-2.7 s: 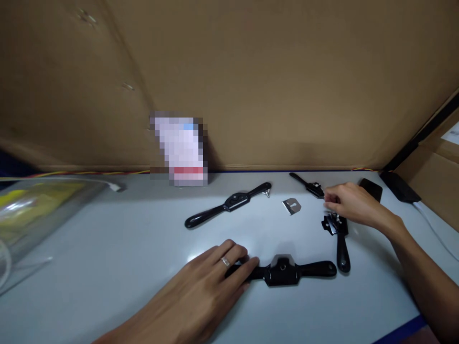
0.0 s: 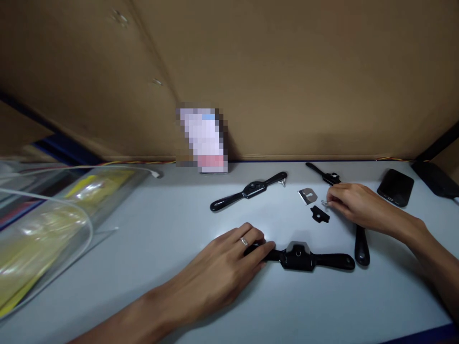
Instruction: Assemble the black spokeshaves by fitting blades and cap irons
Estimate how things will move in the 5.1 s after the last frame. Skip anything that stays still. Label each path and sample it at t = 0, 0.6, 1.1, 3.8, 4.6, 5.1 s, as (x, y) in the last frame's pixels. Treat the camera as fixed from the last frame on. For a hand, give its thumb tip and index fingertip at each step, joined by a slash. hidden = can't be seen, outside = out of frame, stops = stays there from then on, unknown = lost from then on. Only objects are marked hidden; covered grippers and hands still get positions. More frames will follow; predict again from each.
black spokeshave with blade and cap iron: (298, 258) (298, 256) (296, 255) (297, 271) (300, 268) (301, 268)
silver thumb screw: (325, 204) (298, 247) (297, 245) hidden (298, 256) (296, 256)
left hand: (261, 256)/(275, 248) (251, 251)/(277, 245) (253, 251)/(276, 246) (267, 268)/(277, 262) (264, 270)/(280, 265) (265, 270)/(280, 264)
right hand: (331, 200)/(334, 208) (310, 246)/(314, 260) (309, 246)/(311, 258) unknown

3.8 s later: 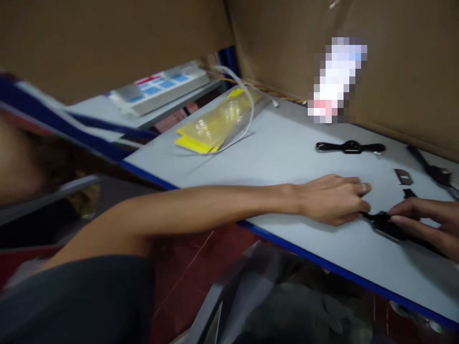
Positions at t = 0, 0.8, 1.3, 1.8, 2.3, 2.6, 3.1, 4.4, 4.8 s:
left hand: (357, 212)/(359, 213) (357, 210)/(364, 216) stops

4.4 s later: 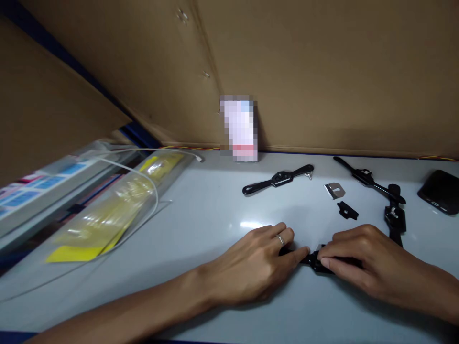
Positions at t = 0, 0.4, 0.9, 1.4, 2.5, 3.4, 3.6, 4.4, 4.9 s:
black spokeshave with blade and cap iron: (325, 262) (328, 262) (314, 247) (313, 250) stops
silver thumb screw: (321, 250) (325, 256) (311, 243) stops
left hand: (291, 258)/(307, 251) (289, 258)/(308, 249) (284, 251)/(300, 240) (294, 250)/(300, 242) (296, 254)/(304, 240) (295, 252)/(304, 237) (295, 252)/(305, 235) (294, 252)/(295, 248) (291, 250)/(290, 253)
right hand: (325, 254)/(337, 273) (324, 248)/(333, 268) (341, 252)/(333, 247) (337, 252)/(317, 242) (334, 252)/(326, 253) (336, 251)/(315, 239) (337, 251)/(313, 240) (337, 252)/(319, 248) (337, 252)/(319, 247)

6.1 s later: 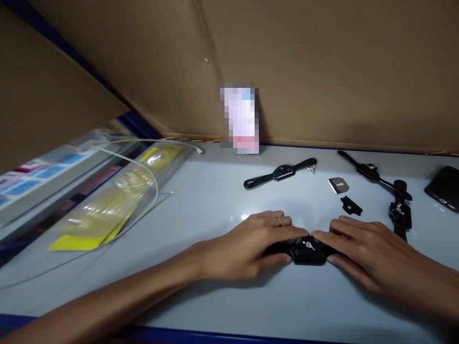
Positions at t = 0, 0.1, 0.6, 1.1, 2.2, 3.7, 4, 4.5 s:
right hand: (333, 251)/(316, 245) (333, 253)/(319, 246) (335, 252)/(329, 258) (335, 251)/(331, 259) (325, 256)/(310, 263) (320, 258)/(310, 268) (325, 247)/(303, 239) (332, 244)/(329, 254)

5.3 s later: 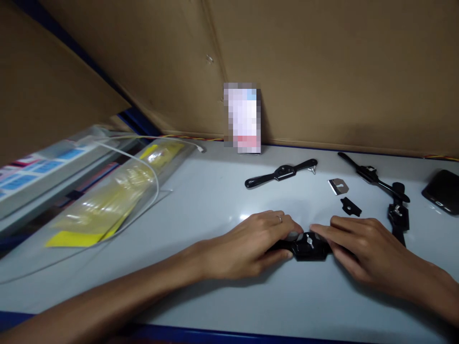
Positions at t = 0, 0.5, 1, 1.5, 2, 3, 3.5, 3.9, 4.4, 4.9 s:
right hand: (335, 242)/(312, 235) (335, 243)/(320, 246) (334, 243)/(316, 242) (334, 243)/(318, 245) (334, 243)/(322, 248) (323, 245)/(303, 237) (317, 241)/(313, 242) (313, 241)/(321, 253) (321, 235)/(320, 255) (315, 234)/(315, 246)

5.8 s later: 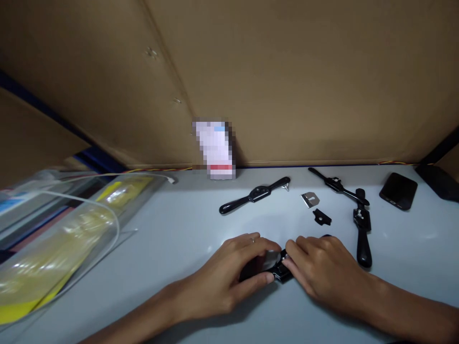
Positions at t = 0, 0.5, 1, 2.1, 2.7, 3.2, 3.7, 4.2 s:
black spokeshave with blade and cap iron: (283, 269) (327, 252) (334, 246) (338, 209) (343, 226) stops
bare black spokeshave body: (260, 193) (260, 193) (260, 193) (260, 192) (265, 216) (282, 253) (290, 260) (292, 258)
black cap iron: (322, 217) (322, 217) (322, 217) (322, 217) (314, 210) (307, 216) (314, 224) (313, 231)
slotted steel blade: (311, 199) (311, 199) (311, 199) (311, 199) (309, 197) (299, 204) (300, 217) (304, 211)
silver thumb screw: (285, 186) (285, 186) (285, 186) (285, 186) (306, 208) (298, 217) (291, 227) (291, 228)
left hand: (273, 272)/(279, 258) (271, 267)/(281, 253) (270, 265)/(281, 254) (245, 219)/(256, 202) (234, 224)/(256, 214) (257, 251)/(276, 245) (267, 263)/(281, 259) (269, 260)/(278, 256)
right hand: (289, 258)/(290, 260) (349, 239)/(335, 243) (332, 234)/(343, 234) (333, 203)/(336, 204) (319, 212)/(310, 202) (312, 219)/(299, 211) (300, 225)/(305, 214) (306, 215)/(307, 211)

